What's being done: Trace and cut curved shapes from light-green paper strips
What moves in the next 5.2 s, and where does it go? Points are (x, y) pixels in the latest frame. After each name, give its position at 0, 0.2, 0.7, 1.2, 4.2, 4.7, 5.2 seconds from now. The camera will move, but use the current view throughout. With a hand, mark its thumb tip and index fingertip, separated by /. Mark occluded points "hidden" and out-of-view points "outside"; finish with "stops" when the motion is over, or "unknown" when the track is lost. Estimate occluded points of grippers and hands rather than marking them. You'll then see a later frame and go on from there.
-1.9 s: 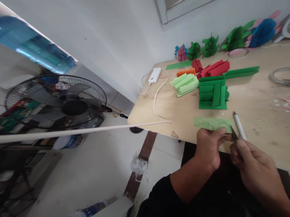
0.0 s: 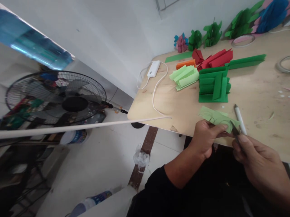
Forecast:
light-green paper strip with traced curves: (218, 119) (217, 118) (218, 119) (218, 118) (223, 125) stops
left hand: (234, 122)/(229, 124) (233, 122)/(227, 124) (233, 125)/(228, 125) (230, 126)/(227, 124) (230, 133)/(222, 135) stops
right hand: (238, 136)/(240, 154) (236, 138)/(237, 154) (236, 140)/(235, 151) (235, 142)/(235, 154) (237, 145)/(235, 149) (236, 144)/(235, 150) unknown

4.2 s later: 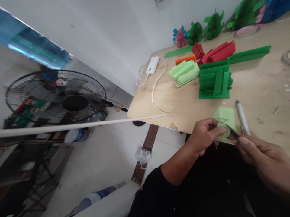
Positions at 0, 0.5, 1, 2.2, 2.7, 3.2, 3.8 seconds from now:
light-green paper strip with traced curves: (224, 122) (225, 122) (225, 122) (228, 124) (231, 124) stops
thread snips with blue handles: (236, 136) (237, 136) hidden (244, 137) hidden hidden hidden
left hand: (232, 130)/(223, 132) (232, 130)/(224, 133) (234, 129)/(225, 132) (231, 127)/(226, 131) (234, 127)/(226, 131) (234, 126)/(227, 130) (240, 127)/(229, 130)

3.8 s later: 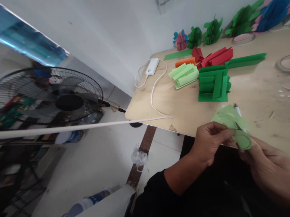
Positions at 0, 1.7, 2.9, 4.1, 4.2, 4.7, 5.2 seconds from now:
left hand: (240, 130)/(228, 133) (238, 124)/(230, 132) (240, 123)/(232, 133) (239, 124)/(231, 132) (239, 124)/(231, 132) (240, 126)/(232, 134) (240, 128)/(232, 135)

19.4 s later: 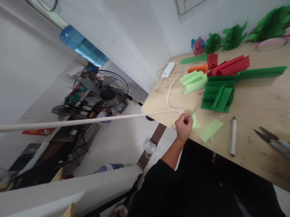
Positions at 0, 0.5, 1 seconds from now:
light-green paper strip with traced curves: (195, 121) (195, 123) (198, 131)
left hand: (192, 118)/(191, 118) (193, 120)/(192, 121) (197, 129)/(196, 129)

